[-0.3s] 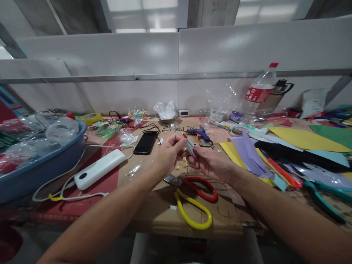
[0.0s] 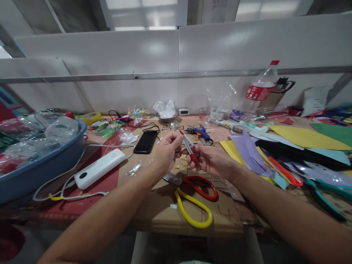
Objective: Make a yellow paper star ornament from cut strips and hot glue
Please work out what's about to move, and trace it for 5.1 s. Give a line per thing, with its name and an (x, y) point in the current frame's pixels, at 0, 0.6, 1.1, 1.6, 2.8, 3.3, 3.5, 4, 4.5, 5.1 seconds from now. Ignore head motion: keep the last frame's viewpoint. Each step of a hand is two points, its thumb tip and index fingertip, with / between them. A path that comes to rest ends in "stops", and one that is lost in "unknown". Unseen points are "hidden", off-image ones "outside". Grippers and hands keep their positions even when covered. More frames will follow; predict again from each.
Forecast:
left hand: (187, 136)/(179, 143) (192, 141)/(187, 149) (188, 134)/(181, 142) (191, 139)/(184, 145) (190, 138)/(184, 145) (193, 141)/(187, 148) (196, 143)/(189, 150) (188, 135)/(180, 143) (187, 134)/(179, 142) (189, 137)/(182, 146)
right hand: (194, 144)/(189, 153) (192, 148)/(198, 159) (198, 141)/(199, 153) (195, 145)/(196, 157) (193, 148)/(196, 160) (193, 148)/(199, 160) (193, 147)/(197, 160) (197, 143)/(189, 155) (192, 148)/(190, 157) (196, 144)/(190, 150)

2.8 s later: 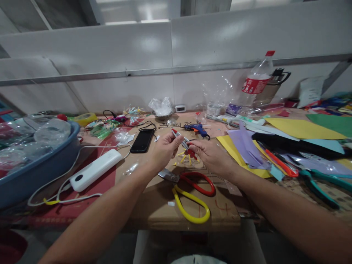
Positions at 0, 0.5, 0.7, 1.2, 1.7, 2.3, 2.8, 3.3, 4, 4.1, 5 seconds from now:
small silver tool with red ends: (185, 144) (186, 146) (187, 146) (182, 141) (181, 141) (184, 144) (194, 156) (197, 146) (208, 140) (209, 137) (212, 137)
thin metal rod: hidden hidden hidden hidden hidden hidden hidden (178, 136) (176, 138) (180, 140) (186, 137)
left hand: (185, 135)/(179, 142) (188, 137)/(183, 145) (191, 139)/(185, 147) (183, 132)/(176, 140) (181, 131)/(174, 139) (184, 134)/(178, 143) (198, 148)/(190, 157) (190, 138)/(181, 147) (185, 134)/(179, 143) (186, 134)/(181, 143) (178, 134)/(178, 136)
right hand: (188, 145)/(192, 157) (188, 144)/(196, 157) (188, 143)/(193, 157) (192, 140)/(185, 152) (187, 144)/(186, 154) (191, 140)/(186, 147) (192, 142)/(194, 156) (199, 134)/(195, 146) (187, 146)/(185, 142) (188, 144)/(185, 141) unknown

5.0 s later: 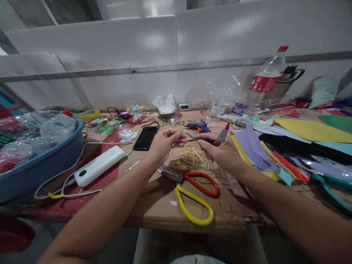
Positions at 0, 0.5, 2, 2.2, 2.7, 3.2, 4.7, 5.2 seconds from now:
small silver tool with red ends: (218, 136) (219, 136) (217, 139) (217, 139) (216, 139) (213, 137) (211, 134) (208, 136)
left hand: (182, 132)/(182, 134) (185, 132)/(182, 132) (186, 134)/(182, 137) (186, 134)/(182, 136) (184, 135)/(181, 136) (180, 137)/(183, 140) stops

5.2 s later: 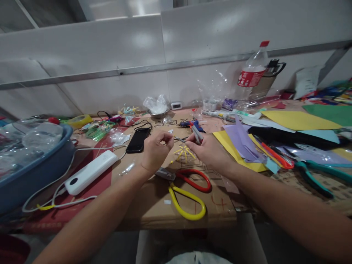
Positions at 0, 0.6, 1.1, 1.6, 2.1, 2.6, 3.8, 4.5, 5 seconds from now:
small silver tool with red ends: (196, 133) (195, 136) (186, 145) (195, 134) (195, 135) (199, 135) (194, 138) (204, 133) (200, 130)
small yellow paper strip: (173, 137) (173, 138) (173, 139) (173, 138) (174, 137) (171, 133) (155, 121) (183, 142) (178, 137)
thin metal rod: (181, 141) (181, 142) (181, 141) (181, 140) (181, 139) (178, 138) (176, 145) (182, 132) (184, 132)
left hand: (171, 139)/(173, 141) (172, 139)/(173, 141) (172, 141)/(173, 142) (173, 140)/(173, 142) (172, 137)/(172, 139) (170, 135)/(171, 136) (161, 124)/(159, 126) (184, 143)/(184, 148) (181, 136)/(179, 142)
right hand: (187, 144)/(189, 147) (188, 145)/(188, 147) (189, 150)/(186, 150) (185, 143)/(189, 145) (186, 142)/(187, 144) (181, 142)/(185, 144) (180, 143)/(186, 145) (185, 140)/(183, 142) (187, 135)/(187, 138)

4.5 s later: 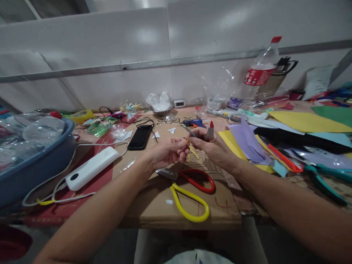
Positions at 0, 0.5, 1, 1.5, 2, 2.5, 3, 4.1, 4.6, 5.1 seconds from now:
small silver tool with red ends: (210, 132) (206, 129) (202, 134) (200, 135) (198, 137) (198, 137) (198, 137) (198, 138) (189, 147) (195, 137)
small yellow paper strip: (188, 141) (182, 135) (178, 130) (178, 131) (178, 133) (178, 133) (178, 133) (177, 137) stops
thin metal rod: (187, 130) (188, 131) (185, 135) (185, 137) (185, 138) (185, 138) (185, 138) (185, 140) hidden hidden
left hand: (189, 142)/(188, 147) (185, 135)/(183, 141) (180, 131)/(178, 136) (176, 134)/(177, 138) (177, 135)/(176, 140) (177, 135)/(175, 140) (177, 135)/(175, 140) (173, 139)/(175, 142) stops
right hand: (190, 139)/(187, 140) (192, 133)/(192, 137) (190, 138)/(188, 142) (189, 139)/(188, 143) (190, 141)/(191, 146) (190, 141)/(192, 147) (191, 142)/(192, 147) (189, 144)/(191, 148) (191, 150)/(190, 150) (189, 145)/(190, 147)

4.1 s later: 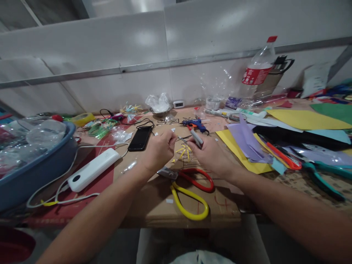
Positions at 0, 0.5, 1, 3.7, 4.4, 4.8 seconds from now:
small silver tool with red ends: (196, 138) (188, 147) (194, 137) (214, 129) hidden hidden
large scissors with yellow and red handles: (186, 188) (186, 188) (186, 188) (189, 182) (197, 139) (197, 140)
small yellow paper strip: (176, 137) (176, 138) (177, 138) (148, 116) (160, 120) (161, 121)
left hand: (172, 139)/(174, 142) (173, 140)/(174, 143) (173, 140)/(174, 144) (151, 117)/(151, 120) (161, 121)/(158, 123) (163, 122)/(160, 122)
right hand: (188, 144)/(189, 147) (190, 149)/(189, 150) (188, 145)/(189, 146) (194, 179)/(182, 168) (196, 141)/(191, 125) (195, 141)/(192, 125)

